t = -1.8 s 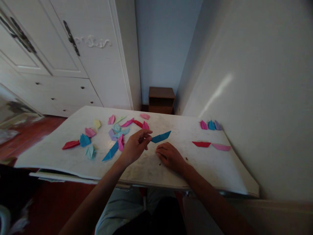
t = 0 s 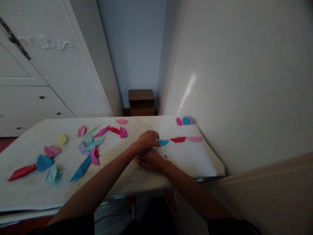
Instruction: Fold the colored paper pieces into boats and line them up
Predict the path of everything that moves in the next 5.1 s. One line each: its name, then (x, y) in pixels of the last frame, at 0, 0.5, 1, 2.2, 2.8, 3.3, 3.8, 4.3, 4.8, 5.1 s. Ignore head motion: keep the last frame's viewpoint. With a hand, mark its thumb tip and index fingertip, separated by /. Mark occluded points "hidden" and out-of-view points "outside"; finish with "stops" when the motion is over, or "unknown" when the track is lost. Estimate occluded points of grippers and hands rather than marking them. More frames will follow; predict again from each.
pointed magenta origami piece: (123, 133) (123, 133) (123, 133) (122, 134) (122, 141) (112, 156) (110, 158) (108, 158) (142, 130) (172, 118)
left hand: (160, 146)/(158, 139) (161, 145)/(162, 140) (158, 140)/(156, 137) (113, 164)/(111, 170) (111, 165)/(109, 170) (114, 165)/(118, 164) (111, 165)/(114, 169) (109, 164)/(114, 168) (112, 164)/(116, 163) (112, 162)/(115, 162)
right hand: (137, 161)/(136, 161) (137, 162)/(137, 162) (137, 161)/(135, 161) (122, 134)/(127, 132) (123, 141)/(126, 139) (110, 160)/(116, 152) (110, 160)/(116, 156) (110, 160)/(115, 158) (143, 130)/(145, 131) (171, 117)/(172, 119)

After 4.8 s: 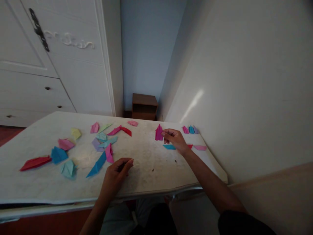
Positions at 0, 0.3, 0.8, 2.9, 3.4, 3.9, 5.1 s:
pointed magenta origami piece: (159, 133) (181, 125) (179, 128) hidden (180, 128) stops
blue paper boat: (97, 166) (97, 166) (97, 166) (97, 166) (97, 166) (97, 166) (132, 159)
left hand: (133, 162)/(132, 162) (132, 160)/(131, 161) (133, 157)/(130, 159) (133, 158)/(130, 159) (133, 158)/(131, 160) (121, 162)/(122, 163) (120, 163)/(119, 159)
right hand: (162, 133)/(160, 135) (181, 125)/(180, 126) (183, 126)/(183, 126) (174, 132)/(175, 128) (150, 157)/(146, 157) (143, 160)/(146, 166) (143, 167)/(154, 170)

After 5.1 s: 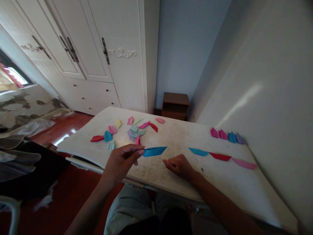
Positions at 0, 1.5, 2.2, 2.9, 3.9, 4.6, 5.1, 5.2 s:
blue paper boat: (154, 151) (166, 152) (168, 152) (169, 157) (201, 181) (222, 177) (246, 180) (251, 179)
left hand: (144, 151)/(144, 149) (163, 151)/(161, 148) (162, 150)/(164, 149) (164, 155)/(164, 154) (198, 183)/(191, 176) (222, 179)/(218, 173) (242, 175)/(240, 174) (246, 176)/(243, 174)
right hand: (164, 162)/(175, 169) (173, 153)/(172, 153) (173, 153)/(172, 154) (174, 157)/(173, 158) (214, 183)/(207, 181) (233, 179)/(226, 183) (238, 197)/(228, 194) (238, 200)/(227, 195)

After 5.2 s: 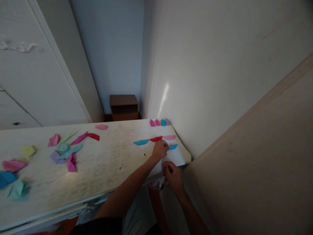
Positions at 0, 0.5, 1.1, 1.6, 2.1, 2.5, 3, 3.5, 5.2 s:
magenta paper boat: (71, 164) (71, 164) (71, 164) (71, 164) (71, 164) (71, 164) (71, 164) (68, 165) (97, 155)
left hand: (169, 146)/(168, 146) (171, 149)/(169, 148) (172, 144)/(170, 141) (130, 161)/(124, 169) (101, 171)/(93, 184) (101, 174)/(94, 185) (103, 178)/(96, 187) (103, 180)/(94, 190) unknown
right hand: (164, 164)/(161, 165) (164, 164)/(161, 165) (164, 163)/(161, 164) (160, 164)/(159, 166) (142, 173)/(144, 172) (122, 167)/(126, 165) (70, 167)/(75, 164) (74, 170)/(76, 166) (103, 151)/(106, 153)

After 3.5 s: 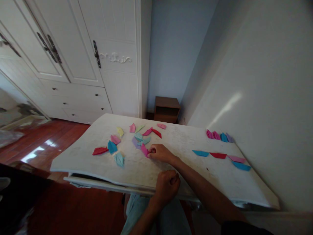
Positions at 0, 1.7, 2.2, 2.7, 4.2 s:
magenta paper boat: (145, 151) (167, 151) (167, 154) (172, 154) (222, 162)
right hand: (149, 156)/(149, 154) (173, 149)/(172, 151) (174, 153)/(173, 153) (179, 155)/(177, 155) (221, 171)/(219, 163)

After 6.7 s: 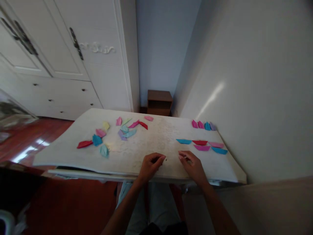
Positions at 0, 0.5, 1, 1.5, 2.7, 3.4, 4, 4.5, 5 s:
pale teal origami piece: (104, 151) (104, 151) (100, 150) (108, 149) (159, 154) (175, 148) (186, 136) (186, 123) (190, 123)
left hand: (165, 157)/(165, 161) (106, 158)/(98, 147) (96, 154)/(101, 153) (97, 143)/(106, 145) (161, 148)/(162, 140) (175, 153)/(170, 149) (186, 136)/(182, 138) (186, 122)/(184, 121) (192, 126)/(193, 121)
right hand: (180, 157)/(177, 152) (175, 158)/(174, 156) (174, 159)/(174, 156) (173, 158)/(173, 156) (162, 159)/(161, 164) (180, 152)/(176, 151) (196, 148)/(190, 151) (192, 153)/(188, 154) (192, 155)/(187, 155)

